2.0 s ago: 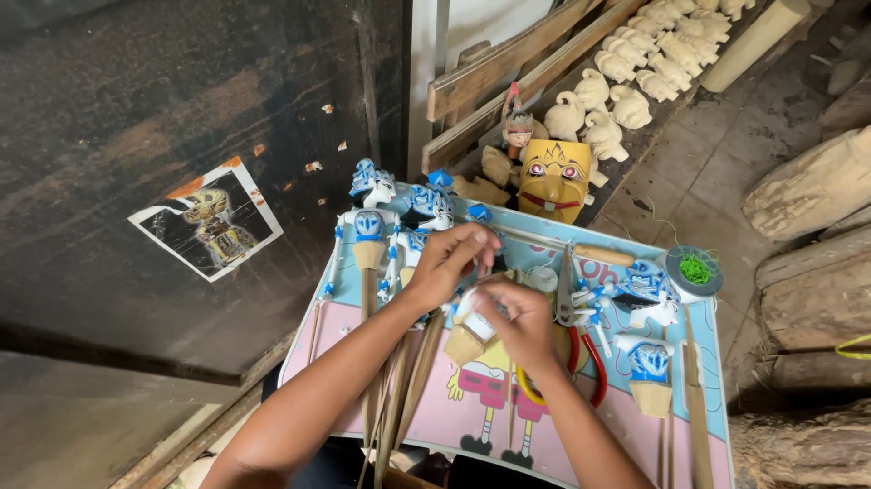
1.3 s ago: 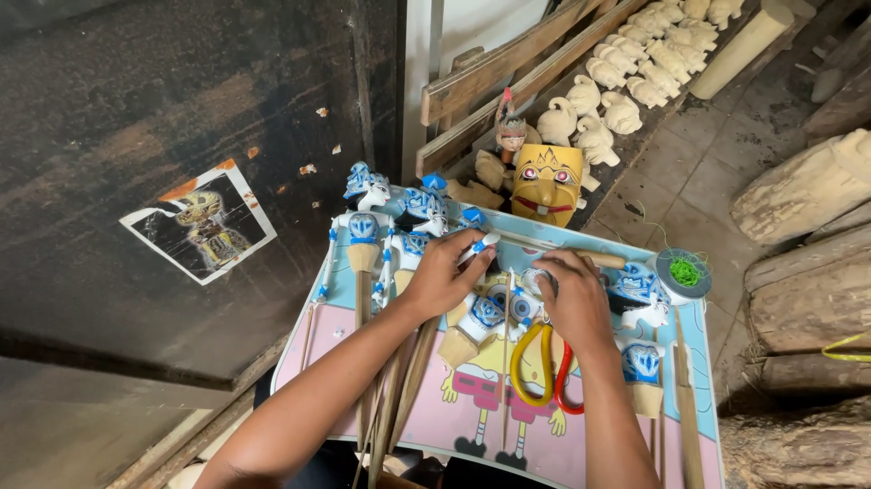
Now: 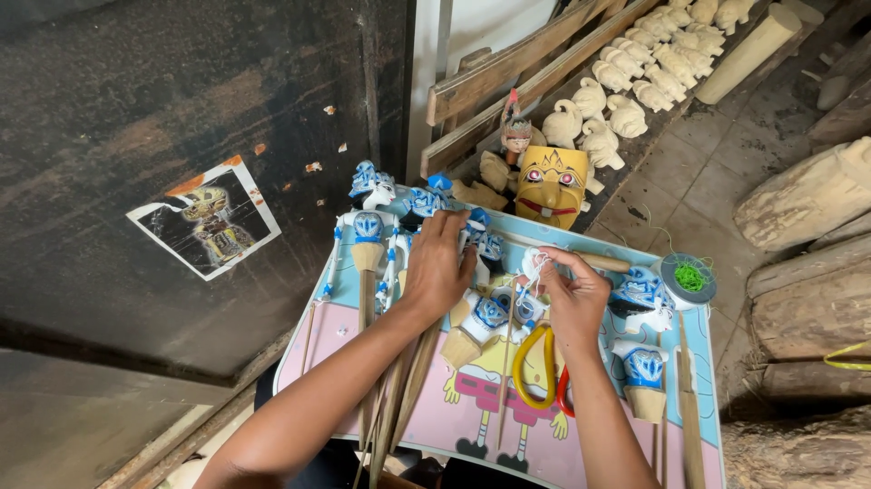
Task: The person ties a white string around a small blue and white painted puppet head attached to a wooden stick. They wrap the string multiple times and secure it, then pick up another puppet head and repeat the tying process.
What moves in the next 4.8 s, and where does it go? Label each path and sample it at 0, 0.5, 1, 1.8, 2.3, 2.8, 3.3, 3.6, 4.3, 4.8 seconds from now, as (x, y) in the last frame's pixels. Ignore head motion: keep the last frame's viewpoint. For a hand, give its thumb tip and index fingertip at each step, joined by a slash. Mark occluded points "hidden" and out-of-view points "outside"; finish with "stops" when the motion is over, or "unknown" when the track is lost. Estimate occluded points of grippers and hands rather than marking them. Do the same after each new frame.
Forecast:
ball of white string: (535, 264) (522, 265) (513, 265) (499, 247) (478, 229) (484, 236) (497, 250) (486, 242) (475, 236) (468, 231)
left hand: (468, 249)/(469, 219) (520, 275)/(517, 260) (520, 272)/(514, 255) (500, 245)/(501, 230) (476, 224)/(475, 211) (485, 231)/(482, 219) (502, 247)/(506, 237) (488, 238)/(491, 228) (480, 229)/(480, 216) (471, 221)/(469, 208)
right hand: (544, 262)/(542, 247) (534, 267)/(533, 253) (513, 274)/(520, 258) (562, 252)/(554, 245) (616, 256)/(605, 261) (553, 260)/(569, 232) (538, 262)/(530, 258) (555, 259)/(551, 254) (586, 258)/(589, 238) (591, 257)/(601, 221)

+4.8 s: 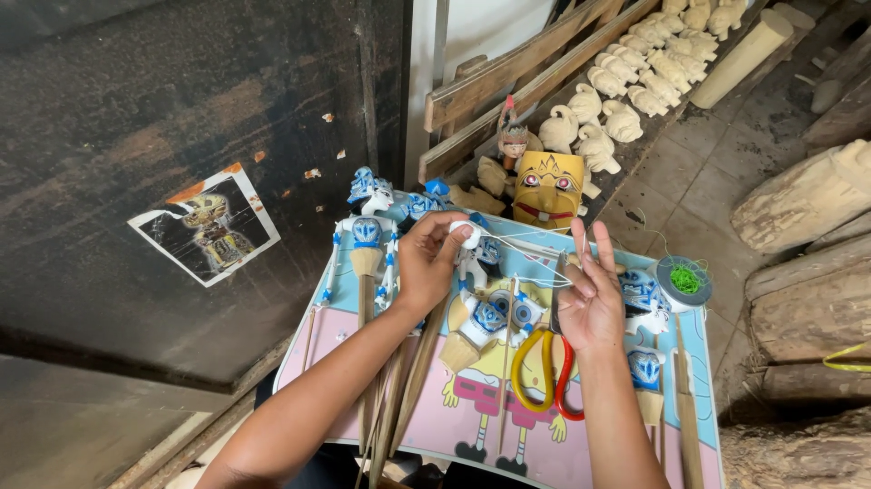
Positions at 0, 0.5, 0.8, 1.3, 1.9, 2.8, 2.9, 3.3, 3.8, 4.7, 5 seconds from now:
ball of white string: (465, 235) (447, 224) (445, 223) (462, 238) (444, 236) (466, 260) (468, 263) (477, 274) (481, 274) hidden hidden
left hand: (468, 225)/(467, 212) (445, 214)/(447, 208) (439, 214)/(443, 209) (461, 227)/(471, 216) (428, 223)/(458, 222) (511, 279)/(516, 276) (510, 277)/(515, 277) (501, 272)/(506, 268) (506, 268)/(511, 266) (508, 275)/(512, 275) (508, 276)/(513, 275)
right hand: (588, 260)/(597, 225) (564, 261)/(571, 237) (542, 260)/(544, 251) (554, 255)/(537, 258) (522, 280)/(522, 261) (518, 280)/(528, 262) (516, 282)/(525, 263) (522, 278)/(524, 268) (510, 276)/(514, 266) stops

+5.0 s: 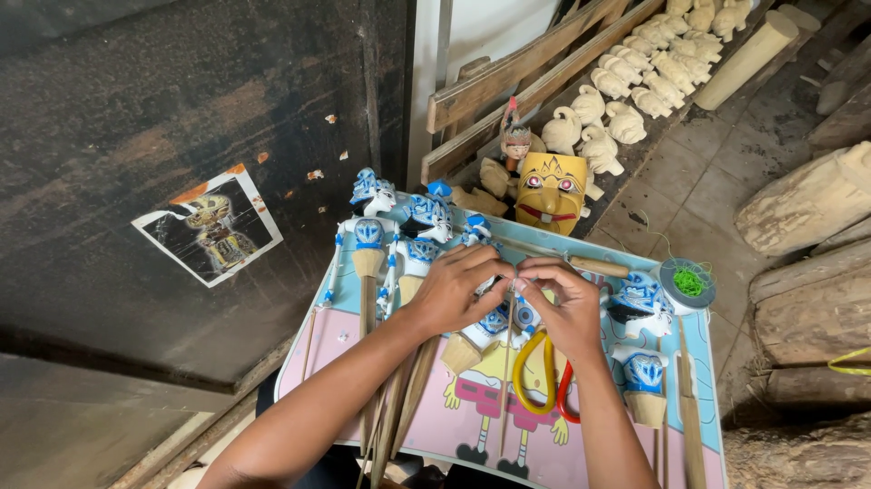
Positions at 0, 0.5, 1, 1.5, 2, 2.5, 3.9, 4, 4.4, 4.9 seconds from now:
ball of white string: hidden (488, 286) (483, 285) (482, 280) (482, 279) (483, 281) (479, 282) (481, 283) (475, 272) (460, 252)
left hand: (509, 279)/(514, 278) (508, 283)/(514, 285) (513, 285)/(519, 278) (509, 278)/(510, 279) (506, 277)/(508, 276) (512, 279)/(510, 279) (512, 283)/(510, 280) (512, 287)/(507, 283) (505, 275)/(501, 275) (481, 246)/(485, 251)
right hand: (514, 282)/(515, 274) (524, 289)/(520, 288) (528, 287)/(525, 285) (527, 283)/(525, 280) (512, 287)/(512, 279) (522, 282)/(519, 278) (524, 275)/(522, 270) (525, 274)/(522, 268) (532, 276)/(525, 261) (576, 260)/(568, 255)

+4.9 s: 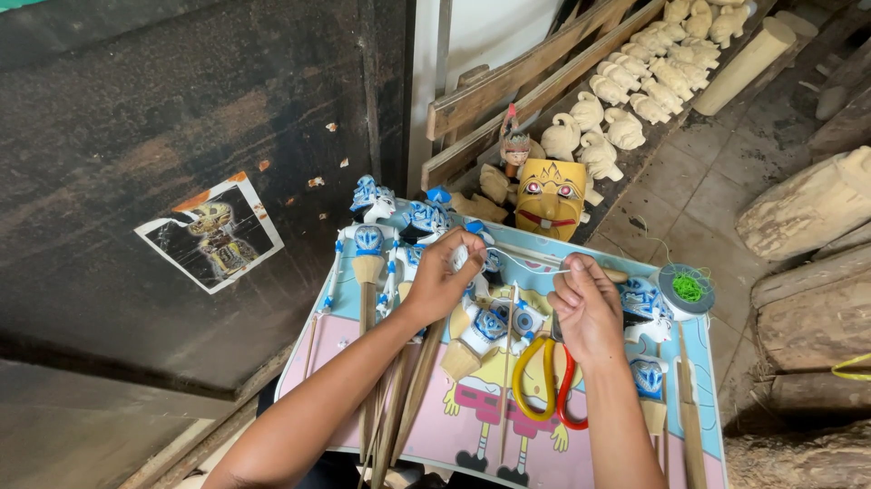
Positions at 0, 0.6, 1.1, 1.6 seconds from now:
ball of white string: (460, 257) (473, 272) stops
left hand: (481, 251)/(485, 256) (505, 273)/(508, 274) (510, 279)/(507, 271) (498, 271)/(499, 271)
right hand: (575, 265)/(567, 260) (514, 278)/(515, 263) (524, 279)/(523, 278) (556, 285)/(550, 248)

